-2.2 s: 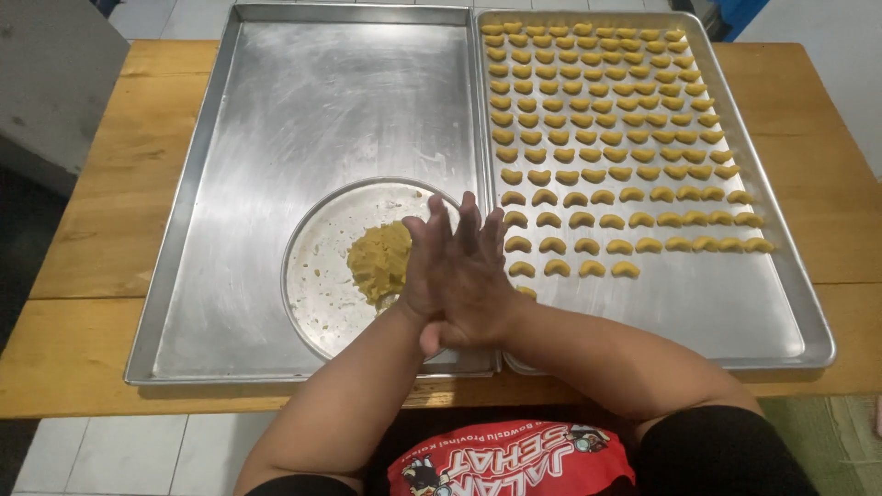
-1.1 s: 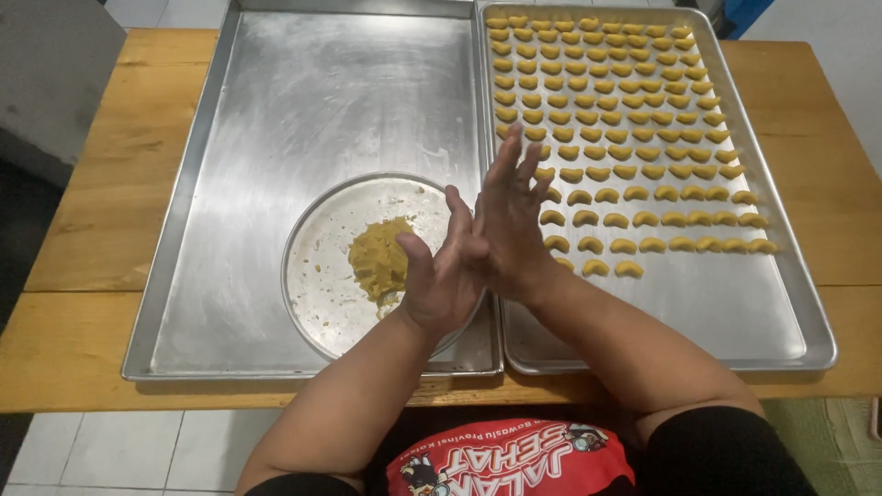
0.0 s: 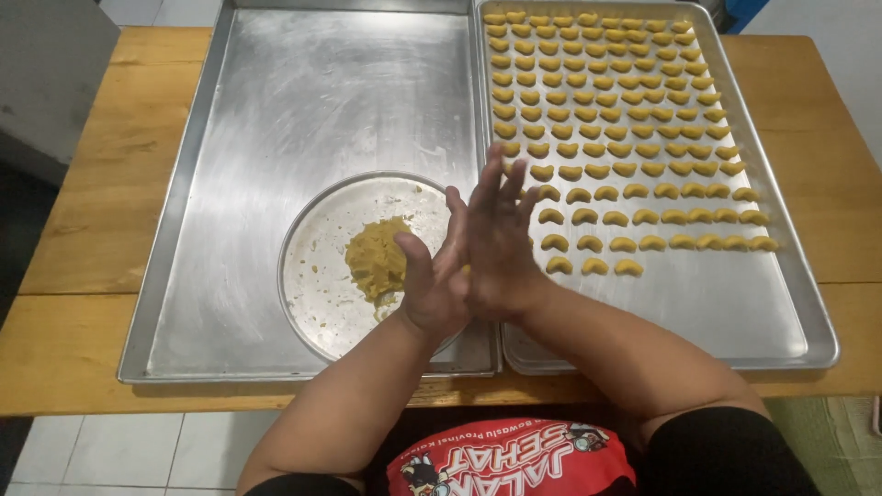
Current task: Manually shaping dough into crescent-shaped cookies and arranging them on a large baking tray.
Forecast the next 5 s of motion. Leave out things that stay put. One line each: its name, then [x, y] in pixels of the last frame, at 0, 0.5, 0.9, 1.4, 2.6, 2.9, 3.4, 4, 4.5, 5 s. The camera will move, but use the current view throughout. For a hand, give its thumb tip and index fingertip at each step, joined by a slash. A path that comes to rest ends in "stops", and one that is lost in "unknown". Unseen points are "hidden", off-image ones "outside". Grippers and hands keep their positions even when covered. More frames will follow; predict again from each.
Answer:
small yellow dough piece: [466, 270] [468, 263] [470, 257] [477, 270] [571, 284] [569, 281] [568, 281] hidden hidden [559, 289]
left hand: [389, 245]/[469, 182] [387, 245]/[471, 179] [380, 220]/[496, 189] [389, 227]/[468, 199] [532, 233]/[524, 214] [521, 233]/[516, 219] [464, 212]/[463, 191] [341, 182]/[350, 165] [343, 185]/[357, 169] [379, 180]/[402, 178]
right hand: [436, 247]/[504, 161] [453, 260]/[508, 147] [470, 231]/[518, 125] [472, 284]/[473, 260] [570, 284]/[568, 273] [575, 284]/[575, 273] [579, 282]/[575, 269] [401, 255]/[379, 221] [404, 254]/[406, 253] [433, 218]/[420, 220]

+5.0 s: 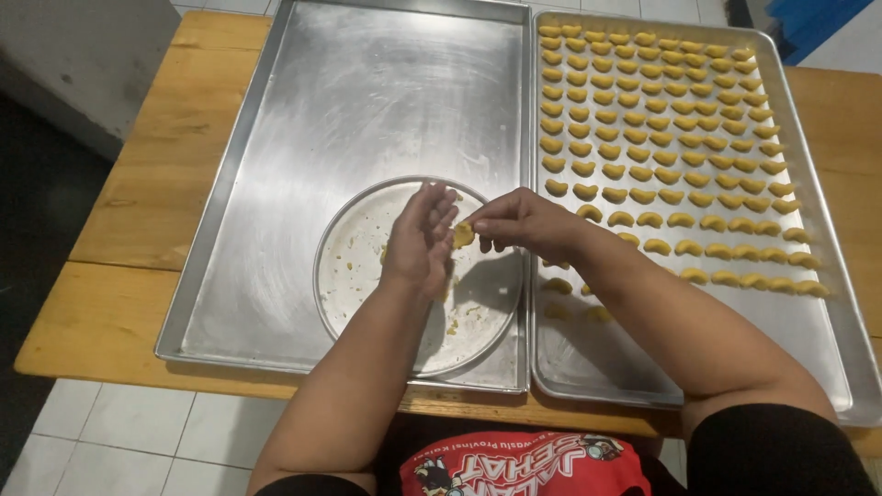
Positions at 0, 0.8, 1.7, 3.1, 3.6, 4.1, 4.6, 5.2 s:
small yellow dough piece: [463, 234] [407, 223] [469, 255] hidden hidden hidden hidden hidden
left hand: [427, 186]/[446, 185] [325, 187]/[416, 151] [398, 204]/[483, 178] [465, 233]/[561, 187] [486, 206]/[588, 213] [474, 207]/[578, 200] [482, 331]/[503, 221] [461, 251]/[552, 190]
right hand: [475, 229]/[461, 229] [440, 246]/[429, 233] [470, 255]/[496, 229] [499, 251]/[551, 172] [484, 294]/[535, 192] [476, 314]/[516, 207] [497, 289]/[549, 179] [478, 330]/[503, 219]

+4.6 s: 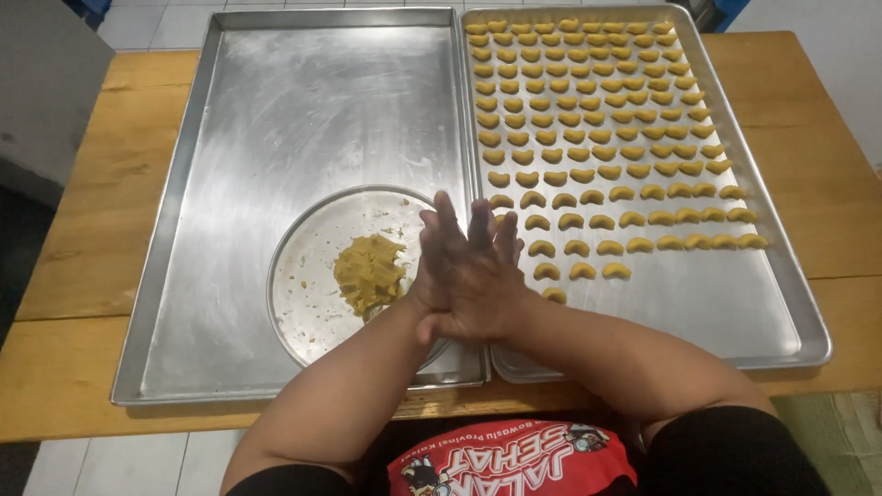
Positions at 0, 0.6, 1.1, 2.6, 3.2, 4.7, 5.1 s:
left hand: [420, 334]/[423, 224] [391, 258]/[471, 187] [389, 207]/[497, 176] [390, 228]/[485, 180] [400, 233]/[479, 188] [398, 241]/[483, 203] [395, 238]/[493, 187]
right hand: [436, 290]/[466, 178] [421, 333]/[427, 221] [478, 266]/[491, 157] [461, 257]/[495, 158] [451, 293]/[483, 178] [463, 264]/[506, 162] [459, 242]/[507, 156]

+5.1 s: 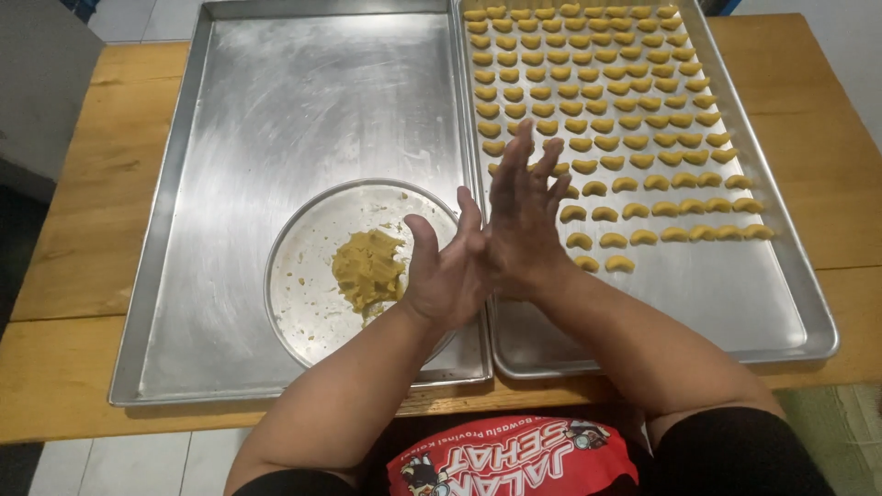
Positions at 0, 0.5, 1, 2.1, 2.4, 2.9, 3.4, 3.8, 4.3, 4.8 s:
small yellow dough piece: hidden hidden hidden [514, 279] [564, 296] [645, 276] [613, 274] [611, 278] hidden hidden
left hand: [391, 233]/[492, 179] [399, 237]/[483, 189] [398, 215]/[492, 172] [462, 220]/[478, 194] [523, 260]/[508, 220] [544, 230]/[537, 206] [541, 239]/[528, 214] [528, 234]/[517, 206] [350, 179]/[361, 148] [302, 175]/[315, 158]
right hand: [457, 235]/[506, 146] [450, 274]/[481, 172] [448, 258]/[485, 158] [506, 285]/[502, 270] [536, 296]/[530, 284] [623, 284]/[621, 269] [593, 289]/[594, 272] [603, 295]/[605, 283] [573, 288]/[573, 266] [403, 258]/[358, 229]

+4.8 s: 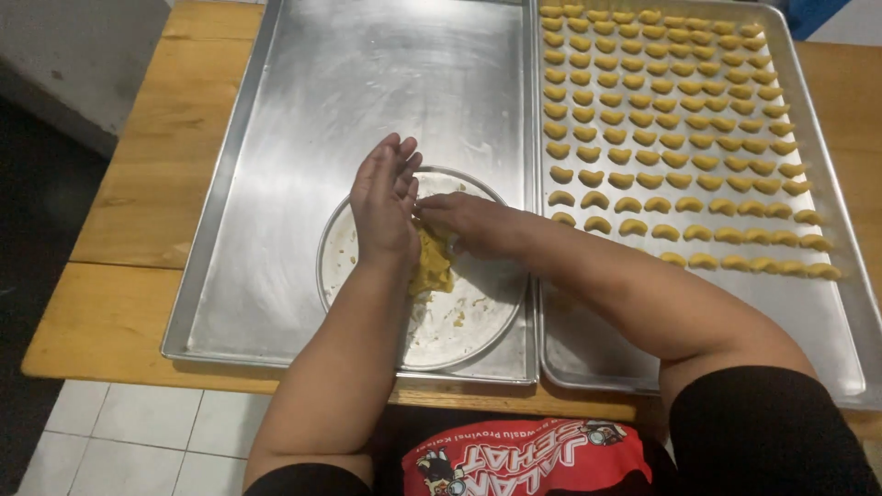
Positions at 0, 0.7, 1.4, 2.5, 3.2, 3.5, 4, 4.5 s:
left hand: [383, 152]/[393, 136] [389, 149]/[401, 138] [398, 151]/[414, 143] [438, 172]/[528, 179] [427, 191]/[530, 186] [465, 235]/[565, 200] [485, 276]/[534, 173] [483, 283]/[515, 214]
right hand: [454, 247]/[415, 213] [459, 247]/[453, 244] [448, 258]/[446, 240] [496, 243]/[521, 216] [466, 358]/[461, 239] [507, 289]/[540, 166] [499, 313]/[518, 204] [493, 326]/[509, 216]

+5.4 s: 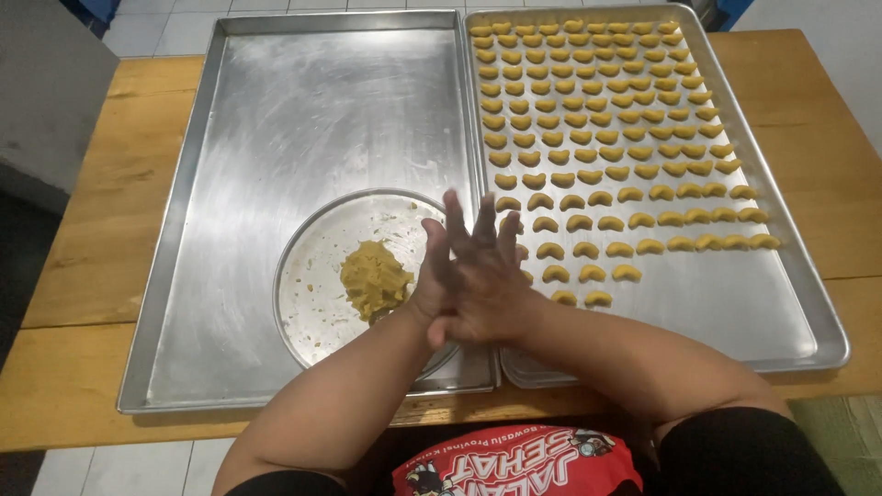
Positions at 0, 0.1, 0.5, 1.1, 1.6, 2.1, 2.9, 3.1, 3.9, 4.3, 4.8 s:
small yellow dough piece: hidden hidden hidden hidden hidden hidden hidden [465, 263] [514, 289] [598, 286] [669, 261]
left hand: [412, 314]/[442, 205] [387, 253]/[460, 192] [402, 227]/[500, 203] [402, 333]/[442, 206] [408, 305]/[447, 199] [420, 279]/[463, 203] [388, 220]/[507, 192] [384, 222]/[478, 194] [482, 221]/[508, 213] [560, 235]/[569, 227] [615, 207]/[613, 205]
right hand: [436, 341]/[434, 232] [431, 368]/[415, 262] [427, 368]/[431, 254] [448, 376]/[433, 275] [443, 382]/[432, 271] [455, 255]/[504, 163] [464, 261]/[498, 153] [475, 235]/[491, 164] [520, 299]/[517, 278] [594, 295]/[595, 265] [670, 267]/[671, 247]

